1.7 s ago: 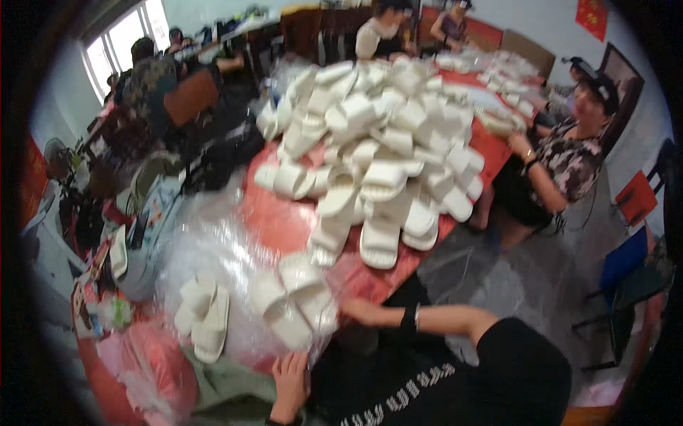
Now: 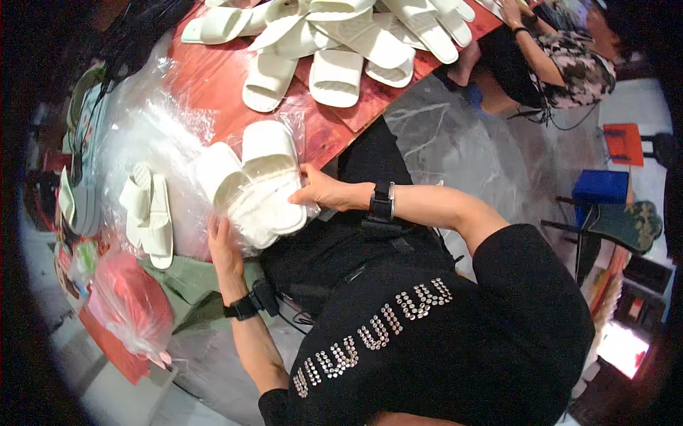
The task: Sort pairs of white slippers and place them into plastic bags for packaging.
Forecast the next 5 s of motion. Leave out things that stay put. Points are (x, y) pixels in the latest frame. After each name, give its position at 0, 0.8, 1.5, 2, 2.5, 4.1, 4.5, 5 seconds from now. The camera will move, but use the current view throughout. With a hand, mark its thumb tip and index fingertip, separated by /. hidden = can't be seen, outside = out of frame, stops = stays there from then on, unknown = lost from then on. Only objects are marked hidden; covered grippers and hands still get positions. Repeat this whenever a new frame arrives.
bagged pair of white slippers: (254, 183) (228, 342) hidden hidden hidden hidden hidden hidden
clear plastic bag: hidden hidden hidden hidden (150, 213) (267, 181) (252, 174) (259, 157)
left hand: (229, 219)/(221, 212) (245, 367)/(226, 361) (235, 275)/(234, 277) (194, 216)/(183, 210) (143, 208)/(144, 198) (254, 163)/(241, 144) (227, 129)/(218, 120) (307, 26)/(301, 20)
right hand: (288, 202)/(293, 173) (268, 292)/(246, 280) (292, 259)/(285, 253) (291, 238)/(285, 232) (314, 215)/(309, 210) (284, 211)/(276, 205) (303, 186)/(284, 191) (296, 179)/(287, 176)

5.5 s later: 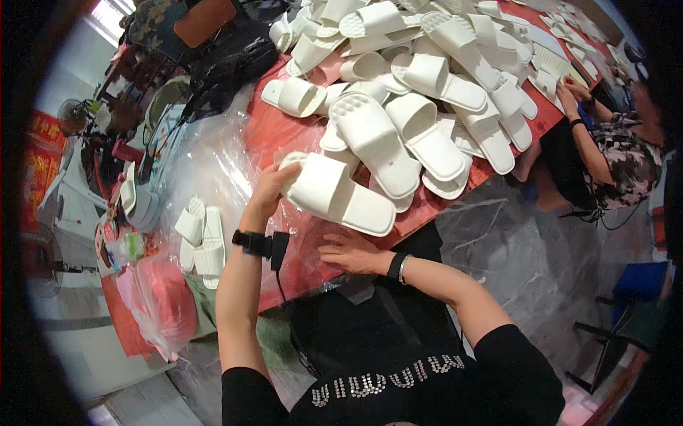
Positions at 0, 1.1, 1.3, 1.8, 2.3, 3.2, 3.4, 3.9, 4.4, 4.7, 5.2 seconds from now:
white slipper: (335, 194) (337, 169) (321, 170) (208, 229) (307, 282) (281, 226) (277, 216) (269, 244) (269, 241) (265, 243) (263, 234)
white slipper: (374, 144) (384, 164) (364, 171) (237, 227) (328, 330) (296, 272) (311, 225) (307, 227) (301, 211) (304, 220) (303, 221)
clear plastic bag: (304, 245) (317, 240) (310, 243) (300, 247) (279, 238) (265, 265) (290, 250) (298, 262) (291, 251) (288, 254) (282, 246)
left hand: (294, 161)/(300, 157) (380, 172)/(350, 171) (346, 174)/(332, 169) (218, 234)/(221, 226) (310, 310)/(314, 291) (368, 124)/(366, 112) (322, 166)/(314, 160) (312, 253)/(293, 241) (326, 240)/(312, 220) (336, 229)/(318, 211) (308, 235)/(296, 228)
right hand: (342, 261)/(325, 257) (336, 264)/(325, 241) (337, 267)/(326, 248) (332, 261)/(323, 252) (319, 252)/(298, 241) (305, 322)/(270, 318) (322, 345)/(286, 344) (370, 304)/(346, 306) (364, 304)/(335, 303) (359, 310)/(334, 308) (350, 309)/(325, 311)

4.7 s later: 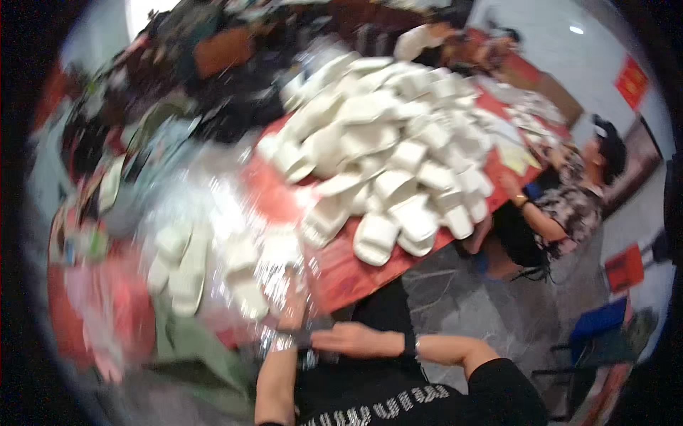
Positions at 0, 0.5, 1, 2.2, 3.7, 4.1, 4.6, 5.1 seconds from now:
white slipper: (243, 275) (240, 267) (238, 276) (259, 285) (187, 377) (198, 365) hidden hidden
white slipper: (284, 261) (281, 262) (276, 277) (299, 270) (223, 359) (223, 366) hidden hidden
clear plastic bag: (269, 288) (264, 280) (266, 291) (280, 283) (214, 377) (207, 368) hidden hidden
left hand: (315, 272)/(299, 254) (286, 276)/(274, 267) (268, 326)/(245, 308) (253, 315)/(254, 318) (216, 409)/(196, 386) (208, 375)/(192, 365) (201, 348)/(199, 341) (216, 283)/(209, 271)
right hand: (336, 346)/(314, 342) (327, 346)/(305, 344) (328, 326)/(302, 317) (335, 288)/(347, 292) (282, 358)/(263, 336) (311, 353)/(306, 347) (334, 318)/(331, 312) (351, 302)/(351, 302)

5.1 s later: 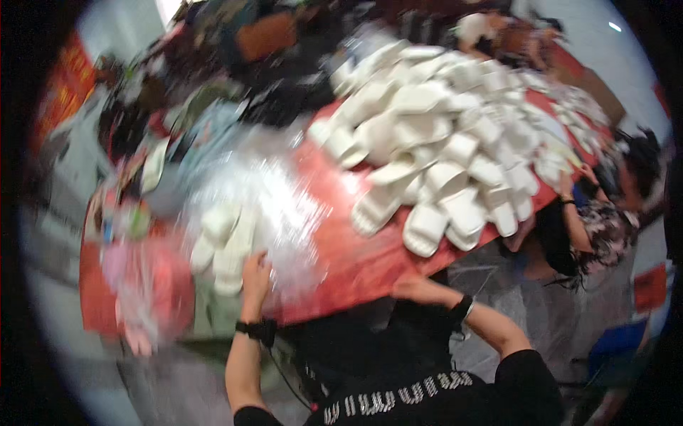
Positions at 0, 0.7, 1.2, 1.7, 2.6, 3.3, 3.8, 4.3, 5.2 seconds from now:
clear plastic bag: hidden (248, 251) (321, 253) (367, 273) (391, 265) (381, 278) (371, 264) (355, 250) (353, 259)
left hand: (269, 265)/(262, 252) (240, 239)/(243, 236) (336, 239)/(337, 238) (364, 255)/(362, 254) (389, 288)/(384, 243) (377, 275)/(375, 256) (340, 226)/(339, 212) (303, 234)/(314, 230) (319, 253)/(312, 241)
right hand: (398, 292)/(397, 292) (426, 289)/(429, 286) (433, 287)/(436, 274) (380, 274)/(382, 256) (387, 254)/(390, 230) (385, 270)/(388, 253) (418, 247)/(422, 216) (389, 259)/(387, 239) (396, 261)/(377, 242)

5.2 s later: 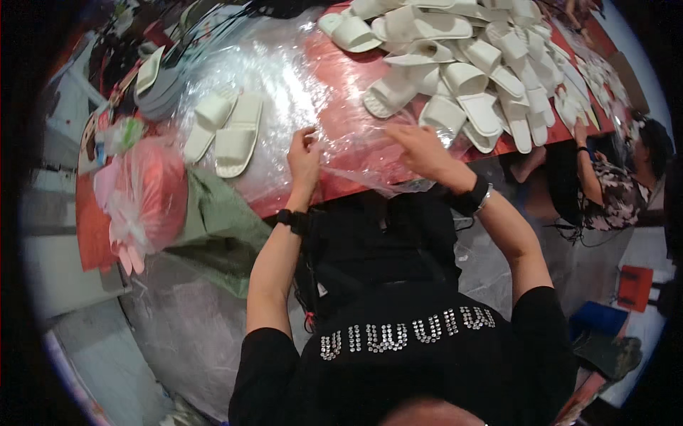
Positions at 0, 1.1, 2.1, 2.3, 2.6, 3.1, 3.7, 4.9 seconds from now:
clear plastic bag: (357, 149) (328, 152) (332, 167) (336, 163) (339, 177) (329, 248) (401, 217) (430, 174)
pair of white slippers: (422, 16) (422, 16) (417, 18) (415, 6) (364, 56) (308, 118) (308, 118) (297, 118)
left hand: (319, 143)/(313, 129) (302, 166)/(296, 163) (317, 162)/(313, 148) (318, 160)/(314, 144) (299, 172)/(298, 170) (282, 229)/(279, 231) (373, 187)/(357, 188) (300, 110)/(306, 120)
right hand: (405, 154)/(386, 130) (370, 144)/(361, 133) (405, 3)/(408, 4) outside (354, 37)/(363, 35) (300, 186)/(281, 158) (466, 190)/(442, 163) (437, 189)/(417, 147)

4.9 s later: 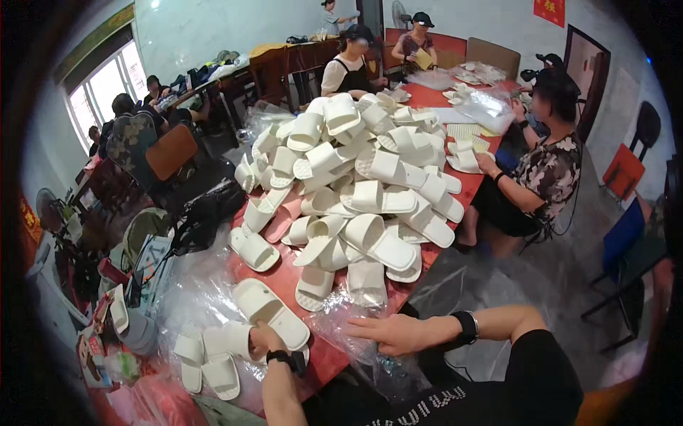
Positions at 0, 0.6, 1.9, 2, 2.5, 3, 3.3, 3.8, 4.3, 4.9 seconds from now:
clear plastic bag: (368, 341) (363, 309) (326, 335) (318, 341) (309, 326) (300, 349) (294, 353) (299, 361) (310, 370) (298, 354)
pair of white slippers: (256, 328) (225, 359) (266, 381) (291, 378) (316, 385) (296, 382) (294, 374) (294, 370) (309, 361) (287, 345)
left hand: (255, 321)/(265, 325) (220, 368)/(225, 357) (283, 410)/(281, 394) (293, 385)/(293, 371) (292, 377)/(291, 365) (282, 384)/(274, 372) (284, 375)/(276, 368) (285, 376)/(278, 372) (298, 360)/(294, 356) (309, 375)/(284, 366)
right hand: (382, 345)/(345, 331) (332, 265)/(301, 232) (290, 317)/(258, 310) (296, 316)/(257, 310) (334, 343)/(290, 351) (341, 386)/(300, 397) (347, 395)/(308, 407) (351, 395)/(317, 412) (369, 409)/outside (380, 314)/(374, 301)

